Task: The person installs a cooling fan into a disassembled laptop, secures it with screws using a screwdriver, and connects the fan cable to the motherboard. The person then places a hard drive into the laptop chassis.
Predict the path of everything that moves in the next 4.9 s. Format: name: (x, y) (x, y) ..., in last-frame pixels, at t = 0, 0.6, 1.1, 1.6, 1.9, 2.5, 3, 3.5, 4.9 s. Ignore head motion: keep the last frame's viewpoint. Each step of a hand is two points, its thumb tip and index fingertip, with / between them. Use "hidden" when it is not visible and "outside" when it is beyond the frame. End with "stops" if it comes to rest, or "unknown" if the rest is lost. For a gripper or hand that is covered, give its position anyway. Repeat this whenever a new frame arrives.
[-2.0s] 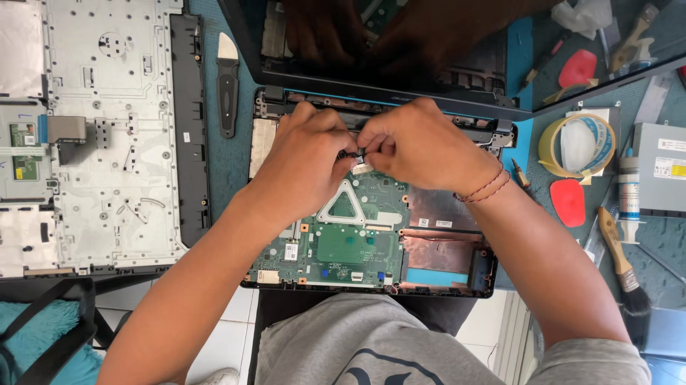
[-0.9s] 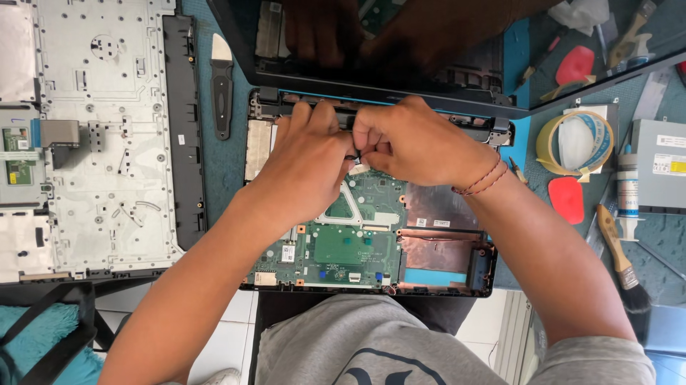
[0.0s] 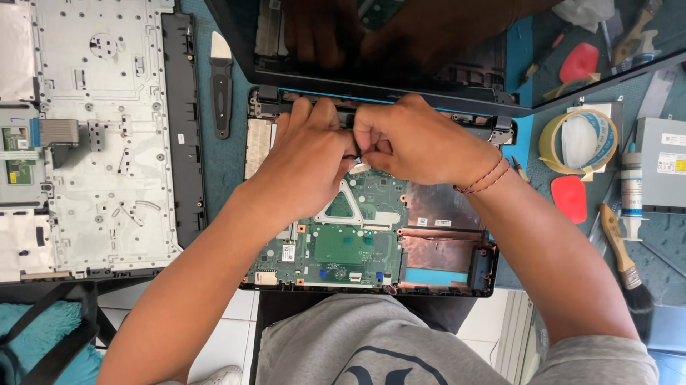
left hand: (346, 166)/(342, 165) (347, 165)/(342, 165) (347, 167)/(342, 168) (347, 167)/(343, 168) (350, 174)/(343, 169) (349, 172)/(346, 174) (347, 172)/(348, 171) (350, 169)/(348, 174) (344, 146)/(344, 143)
right hand: (373, 159)/(370, 149) (372, 161)/(368, 151) (373, 162)/(371, 154) (373, 161)/(369, 155) (376, 164)/(373, 162) (371, 169)/(370, 169) (371, 169)/(373, 169) (371, 167)/(373, 167) (378, 145)/(373, 143)

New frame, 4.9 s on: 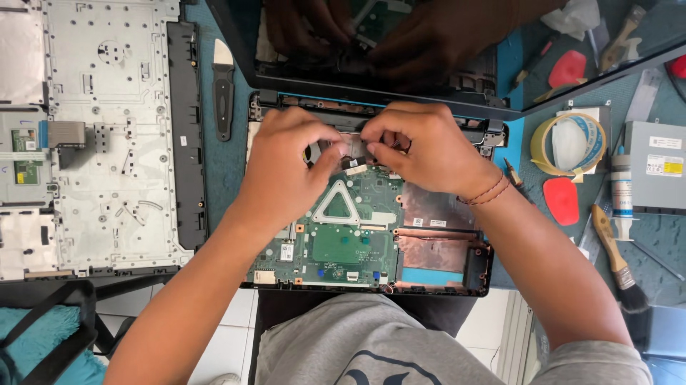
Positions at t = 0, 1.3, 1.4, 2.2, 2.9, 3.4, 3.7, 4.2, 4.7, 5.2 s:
roll of yellowish tape: (568, 145) (568, 145) (568, 145) (568, 145) (568, 145) (568, 145) (567, 141) (546, 144) (550, 138) (558, 146)
black SSD in metal caddy: (600, 112) (600, 112) (600, 112) (600, 112) (600, 112) (600, 112) (600, 112) (600, 112) (600, 112) (576, 129)
flat white tissue: (569, 143) (569, 143) (569, 143) (569, 143) (569, 143) (569, 143) (569, 143) (553, 138) (557, 158) (567, 172)
left hand: (340, 147)/(340, 144) (258, 141)/(273, 164) (274, 154)/(279, 152) (312, 212)/(290, 161) (449, 281)/(458, 240) (492, 269)/(493, 242) (569, 204)/(571, 191) (560, 179)/(587, 162) (555, 173)/(548, 174) (571, 193)/(570, 171)
right hand: (373, 146)/(368, 144) (480, 135)/(497, 170) (464, 155)/(471, 172) (475, 240)/(478, 240) (468, 243)/(473, 243) (607, 186)/(608, 177) (595, 145)/(608, 149) (561, 157)/(561, 156) (640, 152)/(608, 169) (574, 106)/(579, 99)

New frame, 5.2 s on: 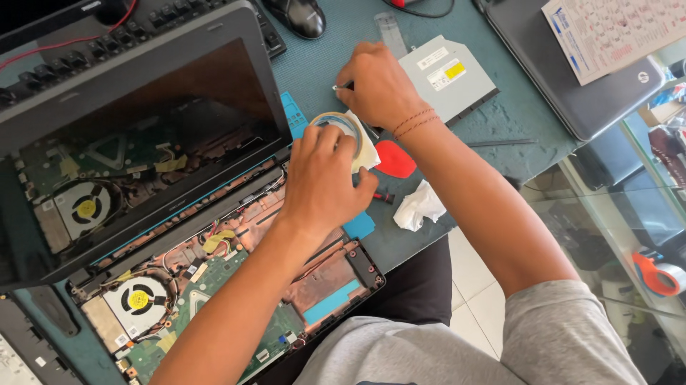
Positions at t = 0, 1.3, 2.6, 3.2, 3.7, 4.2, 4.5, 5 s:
black SSD in metal caddy: (359, 102) (369, 104) (388, 91) (302, 214) (274, 278) (320, 345) (305, 312) (305, 306)
red and black screwdriver: (381, 196) hidden (365, 194) (373, 197) (356, 212) (362, 220) stops
left hand: (362, 172)/(349, 156) (324, 184)/(327, 182) (380, 89)/(361, 75) (302, 209)/(296, 167) (266, 282)/(253, 250) (308, 346)/(325, 338) (279, 317)/(288, 301) (311, 330)/(280, 281)
right hand: (337, 92)/(336, 84) (338, 183)/(335, 183) (356, 198)/(356, 194) (358, 193)/(362, 192) (339, 206)/(342, 197) (356, 348)/(309, 285) (329, 322)/(304, 268) (322, 312)/(305, 272)

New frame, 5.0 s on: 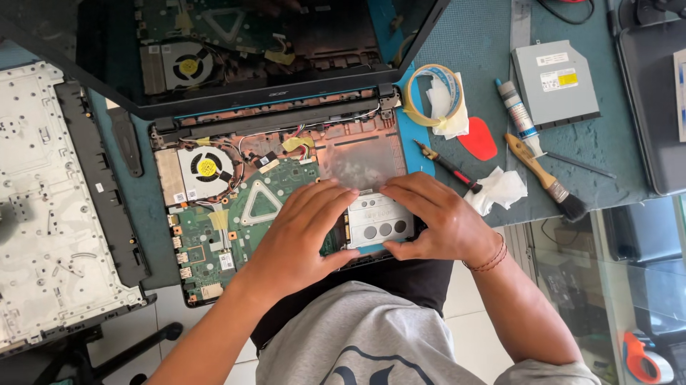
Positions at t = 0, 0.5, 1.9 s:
left hand: (359, 253)/(356, 193) (359, 258)/(354, 198) (361, 265)/(363, 207)
right hand: (381, 238)/(384, 193) (378, 243)/(382, 197) (384, 255)/(381, 209)

